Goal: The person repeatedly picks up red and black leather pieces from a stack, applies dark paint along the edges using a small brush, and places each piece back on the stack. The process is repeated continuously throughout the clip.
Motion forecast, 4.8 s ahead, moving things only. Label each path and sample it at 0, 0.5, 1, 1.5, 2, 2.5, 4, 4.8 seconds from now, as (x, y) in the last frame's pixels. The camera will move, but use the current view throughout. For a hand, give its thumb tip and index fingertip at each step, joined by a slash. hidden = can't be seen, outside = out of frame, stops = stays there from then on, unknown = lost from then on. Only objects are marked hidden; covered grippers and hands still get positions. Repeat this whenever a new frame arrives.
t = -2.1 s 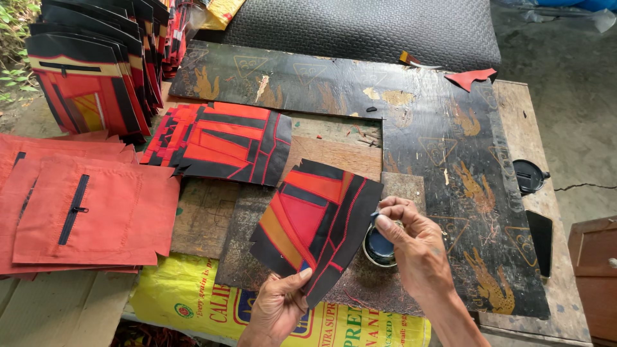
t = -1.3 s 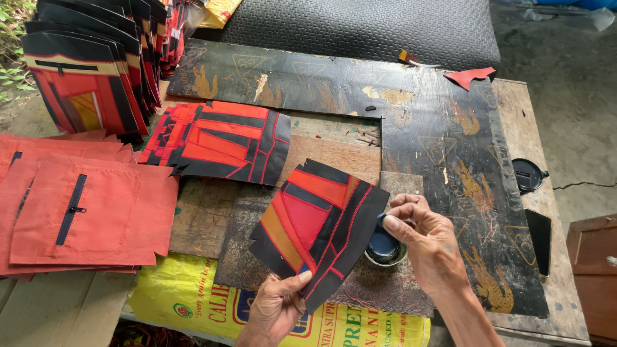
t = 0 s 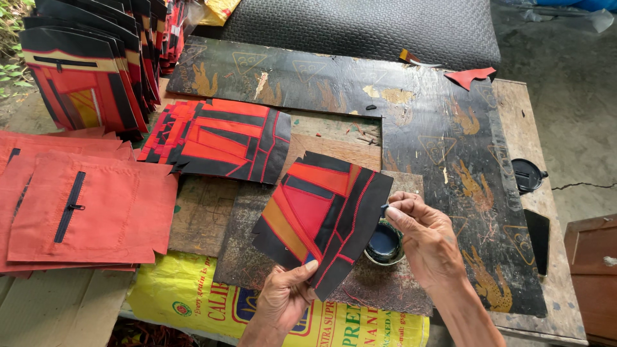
red and black leather panel with pink, tan and blue patches: (321, 221) (322, 210) (316, 201) (314, 193) (316, 194) (319, 201) (232, 145) (223, 149)
small dark paint applicator: (385, 208) (376, 219) (363, 232) (352, 248) (361, 231) (369, 219) (383, 236) (364, 243)
left hand: (310, 262)/(316, 247) (314, 253)/(320, 242) (315, 243)/(321, 239) (317, 231)/(322, 228) (318, 232)/(322, 228) (316, 241)/(321, 236) (246, 171)/(242, 169) (106, 250)/(45, 238)
right hand: (394, 215)/(393, 211) (383, 228)/(382, 226) (370, 241)/(370, 239) (356, 256)/(357, 253) (365, 238)/(366, 237) (376, 227)/(375, 225) (386, 245)/(388, 237) (373, 249)/(366, 244)

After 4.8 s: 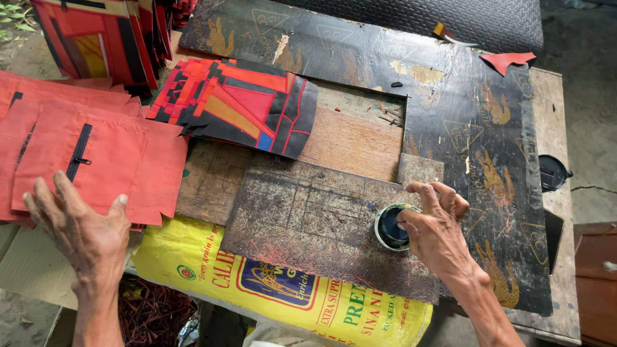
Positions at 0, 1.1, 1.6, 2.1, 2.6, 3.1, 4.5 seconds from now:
red and black leather panel with cream stripe: (101, 162) (144, 166) (231, 205) (217, 213) (222, 224) (294, 211) (328, 216)
left hand: (123, 204)/(60, 184) (158, 227)/(157, 214) (214, 259)/(186, 249) (183, 248)/(188, 243) (229, 253)/(224, 234) (281, 248)/(283, 232) (310, 249)/(314, 227)
right hand: (407, 230)/(401, 224) (395, 232)/(397, 224) (393, 231)/(394, 223) (393, 230)/(394, 223) (394, 235)/(393, 225) (400, 229)/(400, 227) (399, 232)/(399, 230)

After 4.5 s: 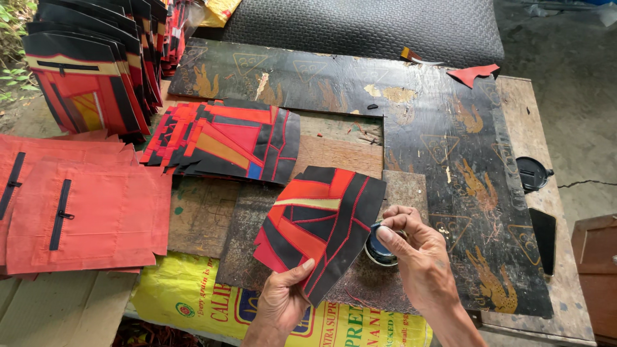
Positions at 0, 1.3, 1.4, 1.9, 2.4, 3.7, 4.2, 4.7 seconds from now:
red and black leather panel with cream stripe: (321, 229) (321, 221) (323, 222) (321, 216) (321, 209) (321, 198) (326, 208) (332, 226)
small dark paint applicator: (376, 227) (372, 227) (378, 219) (367, 232) (361, 239) (354, 245) (377, 216) (403, 197)
left hand: (306, 262)/(309, 241) (312, 253)/(315, 236) (313, 253)/(317, 237) (313, 247)/(317, 234) (316, 240)/(321, 230) (318, 229)/(323, 226) (319, 240)/(322, 229) (317, 256)/(320, 237)
right hand: (383, 235)/(384, 233) (381, 231)/(380, 228) (385, 223)/(384, 220) (376, 238)/(376, 234) (371, 243)/(369, 241) (359, 251)/(361, 251) (384, 223)/(382, 222) (413, 204)/(415, 195)

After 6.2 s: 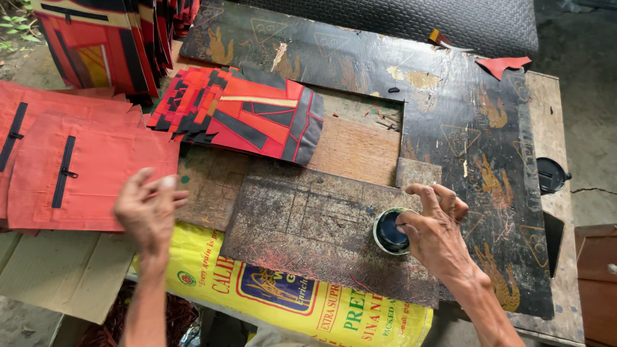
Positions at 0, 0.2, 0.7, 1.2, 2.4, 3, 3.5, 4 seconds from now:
red and black leather panel with brown stripe: (94, 173) (94, 173) (94, 173) (76, 156) (234, 231) (298, 211) (331, 212) (337, 221)
small dark paint applicator: (398, 226) (395, 223) (403, 213) (393, 216) (391, 227) (402, 214) (396, 211) (409, 195)
left hand: (168, 177)/(153, 168) (117, 198)/(90, 191) (101, 188)/(24, 166) (68, 175)/(51, 162) (238, 264)/(239, 255) (287, 253)/(295, 244) (313, 248)/(321, 230) (319, 254)/(327, 237)
right hand: (404, 231)/(400, 225) (403, 232)/(397, 224) (405, 214)/(408, 205) (397, 223)/(399, 215) (393, 231)/(394, 226) (407, 218)/(405, 216) (406, 218)/(404, 214) (417, 205)/(418, 199)

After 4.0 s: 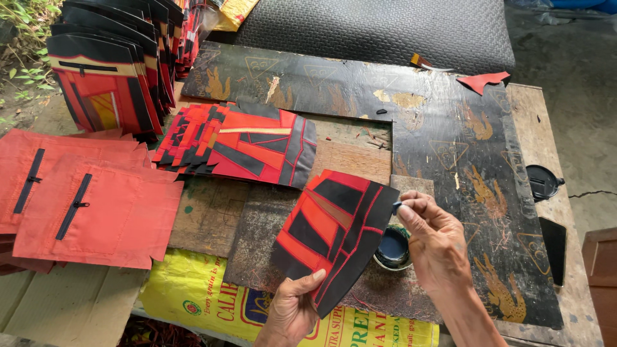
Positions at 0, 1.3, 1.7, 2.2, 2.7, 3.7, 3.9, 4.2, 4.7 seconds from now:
red and black leather panel with brown stripe: (334, 237) (334, 238) (328, 230) (335, 228) (333, 219) (337, 200) (337, 197) stops
small dark paint applicator: (397, 206) (395, 213) (402, 210) (391, 217) (384, 229) (379, 231) (382, 229) (370, 247) (380, 226)
left hand: (318, 270)/(326, 253) (318, 272)/(323, 253) (315, 264)/(323, 258) (322, 261)/(328, 251) (326, 254)/(332, 245) (337, 232)/(342, 225) (339, 228)/(340, 219) stops
right hand: (406, 216)/(406, 209) (404, 219)/(403, 217) (410, 218)/(413, 212) (400, 222)/(396, 221) (392, 235)/(388, 232) (386, 237)/(384, 235) (387, 237)/(385, 236) (375, 253)/(376, 252) (385, 232)/(384, 232)

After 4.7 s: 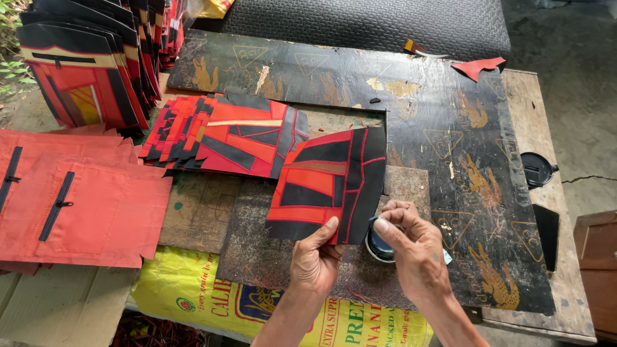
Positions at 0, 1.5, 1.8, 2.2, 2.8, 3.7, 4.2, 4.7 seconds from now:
red and black leather panel with brown stripe: (328, 188) (335, 222) (255, 147) (252, 134) stops
red and black leather panel with yellow stripe: (84, 210) (84, 210) (84, 210) (84, 210) (84, 210) (90, 204) (139, 180) (223, 200)
small dark paint applicator: (373, 221) (411, 188) (411, 206) (404, 216) (385, 229) (388, 223) (383, 224) (382, 226)
left hand: (329, 221)/(332, 213) (317, 258)/(323, 238) (278, 182)/(278, 190) (276, 150)/(270, 144) (191, 195)/(183, 187) (89, 220)/(13, 203) (170, 233)/(168, 223) (221, 250)/(176, 226)
right hand: (379, 227)/(378, 227) (422, 194)/(424, 186) (413, 212)/(416, 209) (405, 221)/(409, 217) (391, 232)/(384, 229) (396, 227)/(393, 223) (385, 231)/(387, 224) (386, 232)/(386, 223)

